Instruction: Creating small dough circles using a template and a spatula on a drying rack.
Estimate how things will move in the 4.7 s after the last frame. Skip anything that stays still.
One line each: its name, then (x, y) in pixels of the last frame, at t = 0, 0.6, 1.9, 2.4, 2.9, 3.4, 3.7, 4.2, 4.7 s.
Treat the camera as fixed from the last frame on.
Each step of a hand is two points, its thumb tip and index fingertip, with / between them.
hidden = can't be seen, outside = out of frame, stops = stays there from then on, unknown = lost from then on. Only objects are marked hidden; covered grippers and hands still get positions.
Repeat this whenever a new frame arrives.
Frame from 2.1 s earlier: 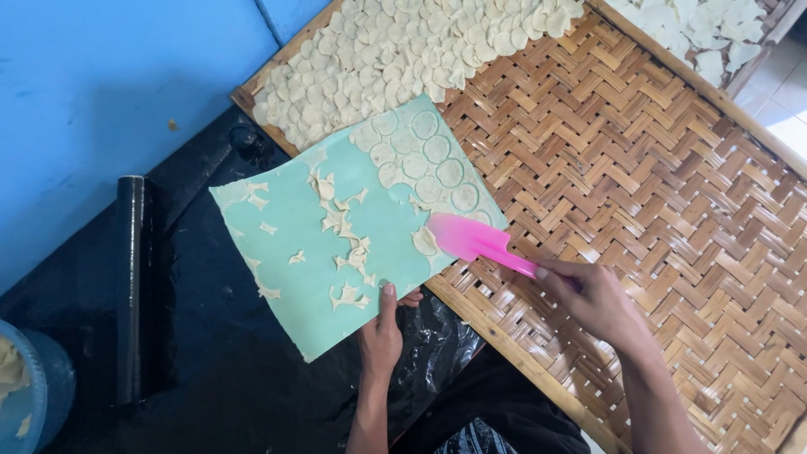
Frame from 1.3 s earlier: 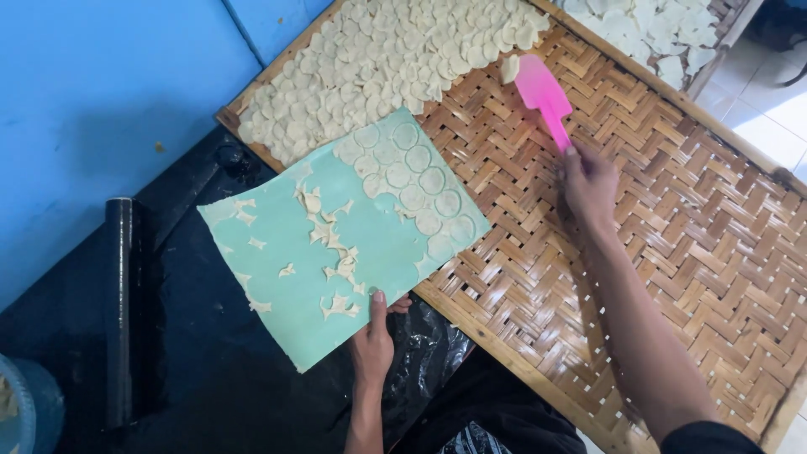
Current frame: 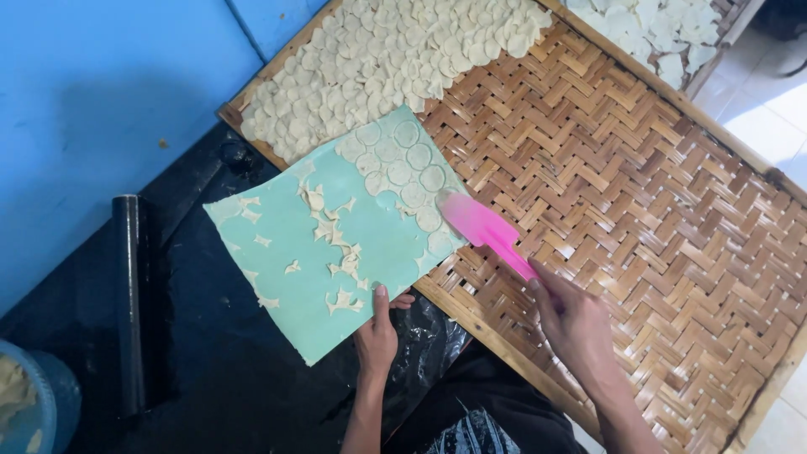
pink plastic spatula: (488, 230) (478, 224) (497, 195) (538, 77) (544, 67) (513, 147) (474, 211) (468, 221) (472, 227)
mint green template sheet: (347, 231) (341, 233) (352, 233) (352, 235) (351, 235) (341, 224) (334, 222) (330, 216) (328, 217)
small dough circle: (429, 218) (429, 218) (448, 177) (506, 44) hidden hidden hidden hidden hidden
left hand: (382, 287)/(399, 282) (382, 291)/(400, 292) (383, 290)/(399, 290) (387, 290)/(401, 290) (385, 292)/(398, 286) (379, 283)/(405, 283) (372, 276)/(391, 277) stops
right hand: (534, 284)/(535, 261) (528, 268)/(525, 251) (550, 240)/(536, 231) (562, 130)/(556, 121) (563, 126)/(570, 94) (543, 222)/(540, 190) (524, 261)/(514, 235) (528, 269)/(512, 241) (535, 269)/(520, 243)

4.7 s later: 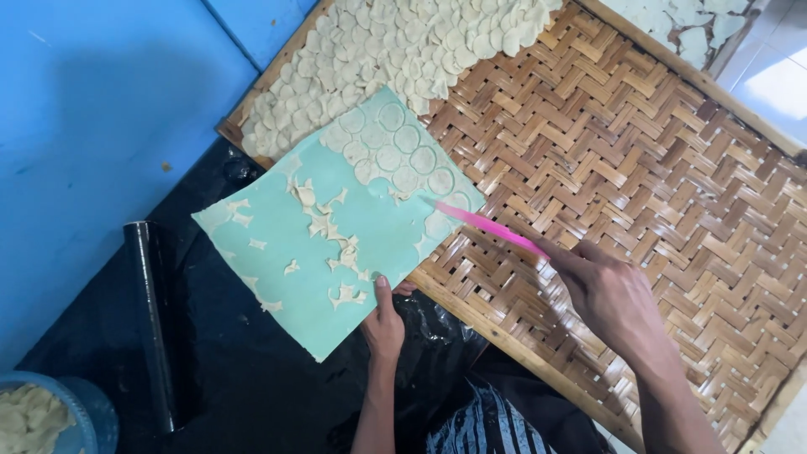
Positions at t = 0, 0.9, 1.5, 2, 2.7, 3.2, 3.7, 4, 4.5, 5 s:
pink plastic spatula: (487, 227) (496, 229) (499, 243) (488, 226) (522, 154) (542, 79) (535, 130) (513, 206) (505, 209) (525, 160)
small dough circle: (436, 224) (436, 224) (436, 224) (436, 224) (477, 131) (506, 52) stops
small dough circle: (458, 203) (458, 203) (458, 203) (458, 203) (458, 203) (458, 203) (458, 203) (458, 203) (458, 202) (484, 139)
right hand: (554, 270)/(537, 243) (558, 269)/(549, 245) (566, 278)/(558, 256) (551, 258)/(544, 239) (568, 206)/(555, 202) (572, 129)/(571, 118) (580, 188)/(580, 167) (567, 253)/(564, 235) (556, 247)/(554, 228) (571, 217)/(560, 211)

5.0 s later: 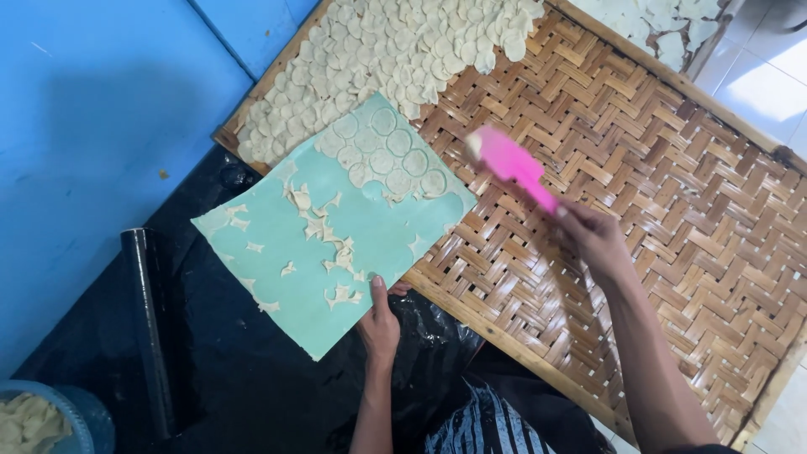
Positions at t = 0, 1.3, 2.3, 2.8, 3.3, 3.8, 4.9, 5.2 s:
pink plastic spatula: (514, 165) (486, 158) (471, 190) (505, 144) (543, 78) (545, 71) (470, 168) (468, 168)
small dough circle: (432, 184) (432, 184) (431, 179) (462, 125) (511, 48) (511, 48) hidden hidden
left hand: (379, 278)/(401, 283) (381, 273)/(403, 281) (381, 276)/(401, 279) (381, 275)/(403, 278) (382, 274)/(403, 276) (381, 269)/(399, 267) stops
right hand: (560, 219)/(550, 213) (545, 203)/(541, 188) (531, 227)/(519, 219) (551, 197)/(538, 192) (571, 126)/(568, 117) (566, 132)/(571, 110) (515, 218)/(514, 194) (512, 218)/(507, 191)

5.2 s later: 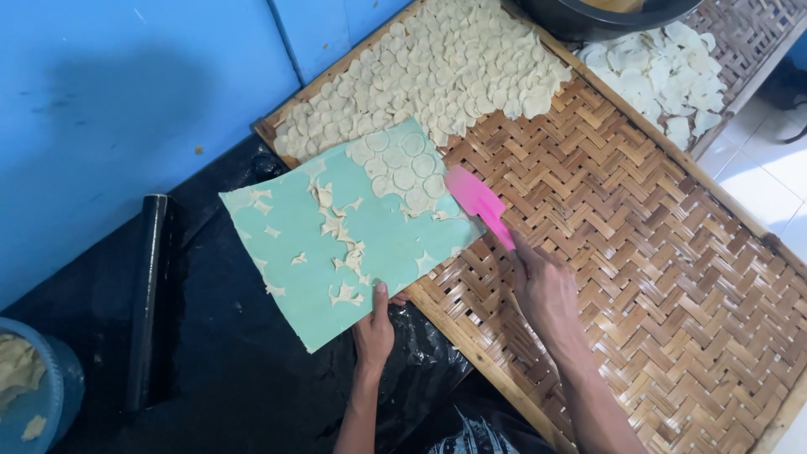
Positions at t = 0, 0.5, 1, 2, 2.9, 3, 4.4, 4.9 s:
pink plastic spatula: (480, 203) (468, 213) (483, 201) (365, 183) (404, 144) (424, 127) (482, 66) (473, 194)
small dough circle: (435, 185) (431, 190) (416, 204) hidden hidden hidden hidden hidden
right hand: (515, 255)/(513, 230) (509, 256)/(502, 244) (506, 254)/(511, 246) (413, 210)/(418, 206) (436, 190)/(440, 185) (453, 176)/(456, 171) (519, 119)/(523, 128) (508, 243)/(506, 225)

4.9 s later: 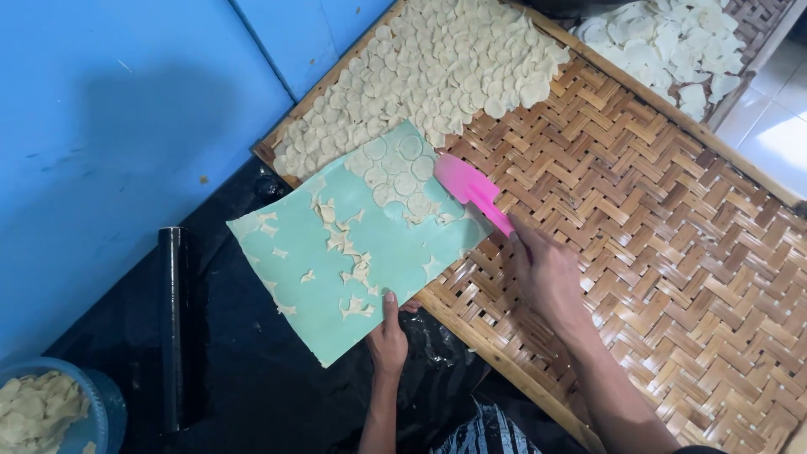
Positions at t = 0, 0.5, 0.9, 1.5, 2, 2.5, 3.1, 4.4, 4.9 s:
pink plastic spatula: (473, 189) (465, 186) (459, 184) (477, 163) (514, 135) (486, 155) (473, 212) (469, 194) (462, 208)
small dough circle: (422, 168) (422, 168) (429, 162) (439, 129) hidden hidden hidden hidden hidden
right hand: (513, 236)/(510, 218) (502, 233)/(497, 211) (499, 231)/(492, 212) (514, 218)/(501, 208) (533, 180)/(533, 166) (531, 206)/(524, 182) (523, 253)/(514, 235) (520, 235)/(512, 212) (511, 243)/(505, 227)

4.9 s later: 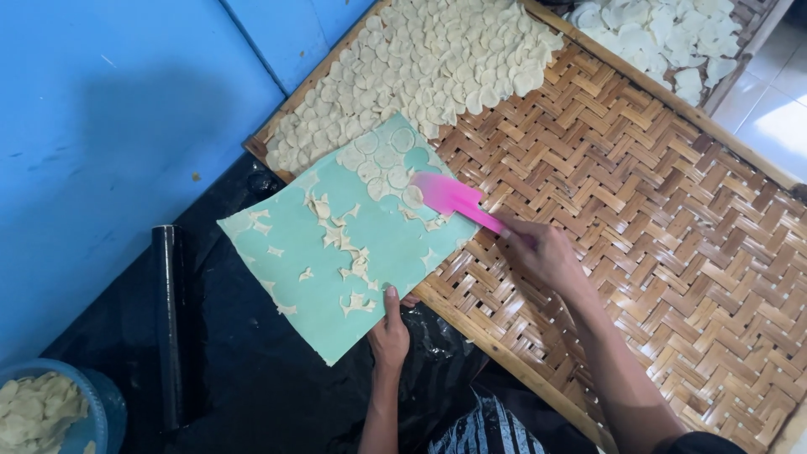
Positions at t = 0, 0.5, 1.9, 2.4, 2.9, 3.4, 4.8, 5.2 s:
pink plastic spatula: (456, 201) (459, 206) (448, 176) (459, 191) (449, 207) (443, 220) (425, 186) (419, 181)
small dough circle: (412, 195) (416, 193) (459, 119) stops
right hand: (506, 234)/(501, 218) (521, 238)/(504, 230) (497, 217)/(491, 196) (519, 233)/(506, 209) (513, 241)/(495, 221) (516, 249)/(495, 227) (482, 225)/(468, 201) (478, 220)/(464, 197)

